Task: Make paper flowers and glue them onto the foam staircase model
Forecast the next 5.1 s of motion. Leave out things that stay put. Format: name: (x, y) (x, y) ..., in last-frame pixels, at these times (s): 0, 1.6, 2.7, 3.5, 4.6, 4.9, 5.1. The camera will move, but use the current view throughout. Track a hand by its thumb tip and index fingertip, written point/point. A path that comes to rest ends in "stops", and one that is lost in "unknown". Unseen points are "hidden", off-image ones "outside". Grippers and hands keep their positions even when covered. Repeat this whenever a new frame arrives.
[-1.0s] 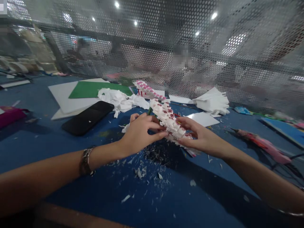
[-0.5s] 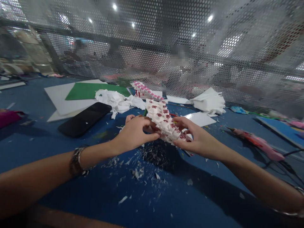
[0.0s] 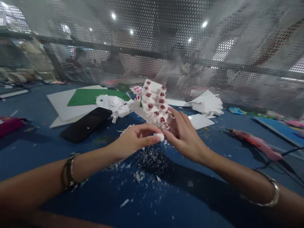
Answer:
white foam staircase model with red flowers: (154, 106) (144, 134) (153, 134) (150, 135) stops
small rolled paper flower: (161, 137) (117, 115) (137, 129) (129, 116) (133, 122) (143, 143) (150, 160)
white marker with dark red tip: (186, 152) (186, 152) hidden hidden (205, 128) (189, 135) (215, 151)
left hand: (161, 138)/(162, 136) (126, 110)/(122, 117) (138, 129)/(137, 130) (130, 118)/(130, 117) (136, 124)/(137, 120) (152, 164)/(154, 160) (153, 167)/(151, 161)
right hand: (163, 130)/(167, 109) (182, 129)/(180, 126) (183, 139)/(181, 142) (181, 145)/(177, 144) (203, 136)/(195, 125) (199, 138)/(191, 128) (202, 139)/(201, 139)

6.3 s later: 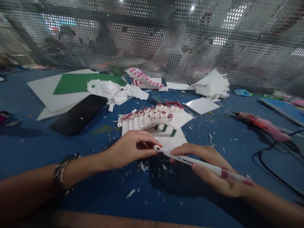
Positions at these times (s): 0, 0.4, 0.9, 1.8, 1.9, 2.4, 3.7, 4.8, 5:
white marker with dark red tip: (204, 167) (209, 171) (203, 175) (210, 180) (209, 179) (210, 181) (210, 182) (215, 185) (213, 183)
left hand: (158, 152)/(162, 149) (157, 153)/(162, 150) (156, 154)/(161, 150) (156, 154)/(161, 153) (157, 154)/(161, 153) (157, 155)/(162, 155) (156, 156)/(156, 156) (158, 155)/(157, 154) (159, 155)/(158, 155)
right hand: (190, 165)/(171, 157) (190, 168)/(168, 158) (191, 175)/(169, 159) (196, 179)/(172, 165) (197, 179)/(173, 167) (199, 178)/(175, 168) (196, 181)/(170, 168) (199, 182)/(172, 170) (198, 179)/(173, 169)

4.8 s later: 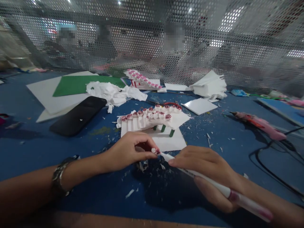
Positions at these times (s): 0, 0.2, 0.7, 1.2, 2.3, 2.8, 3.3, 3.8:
white marker with dark red tip: (210, 182) (208, 181) (214, 182) (213, 183) (218, 186) (222, 184) (220, 187) (219, 185)
left hand: (156, 155)/(155, 154) (157, 155)/(157, 155) (156, 156)/(156, 156) (156, 155)/(157, 154) (158, 156)/(157, 155) (158, 154)/(158, 154) (157, 156)/(160, 159) (157, 150)/(165, 149)
right hand: (195, 181)/(169, 169) (194, 178)/(170, 168) (198, 181)/(173, 169) (199, 181)/(173, 169) (202, 183)/(176, 171) (203, 182)/(176, 168) (202, 179)/(176, 171) (202, 176)/(177, 170)

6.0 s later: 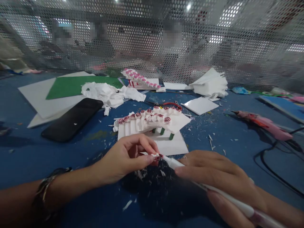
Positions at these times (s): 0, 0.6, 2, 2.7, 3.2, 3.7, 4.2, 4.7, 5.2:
white foam staircase model with red flowers: (151, 127) (151, 127) (151, 127) (151, 127) (151, 127) (151, 127) (151, 127) (151, 127) (153, 133)
small rolled paper flower: (155, 157) (158, 157) (154, 150) (157, 155) (157, 154) (147, 144) (147, 149) (148, 149) (139, 139)
white marker with dark red tip: (221, 194) (222, 195) (220, 192) (223, 201) (232, 208) (213, 159) (207, 143) (206, 143) (205, 145)
left hand: (157, 160)/(152, 159) (155, 159)/(153, 162) (156, 151)/(150, 150) (152, 158)/(153, 165) (152, 156)/(153, 164) (150, 141)/(144, 144) (149, 152)/(150, 149) (148, 159)/(153, 150) (143, 143)/(144, 143)
right hand: (210, 192)/(176, 176) (207, 189)/(177, 176) (203, 182)/(176, 169) (204, 188)/(176, 177) (208, 187)/(180, 177) unknown

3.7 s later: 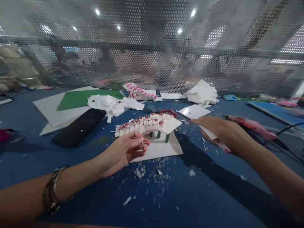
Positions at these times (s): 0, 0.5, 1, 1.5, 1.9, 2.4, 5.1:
white foam staircase model with red flowers: (149, 130) (149, 130) (149, 130) (149, 133) (148, 134) (148, 133) (164, 131)
small rolled paper flower: (144, 142) (145, 148) (145, 149) (137, 140) (140, 148) (136, 132) (182, 174)
white marker with dark red tip: (200, 154) (197, 142) stops
left hand: (147, 140)/(141, 142) (146, 150)/(147, 148) (146, 158)/(150, 150) (141, 143)/(142, 143) (141, 150)/(143, 150) (136, 136)/(136, 131) (184, 176)/(184, 174)

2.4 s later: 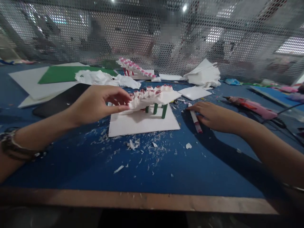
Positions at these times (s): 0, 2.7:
white foam staircase model with red flowers: (144, 109) (162, 110)
small rolled paper flower: (130, 103) (180, 143)
left hand: (130, 107)/(131, 103) (182, 145)/(182, 143)

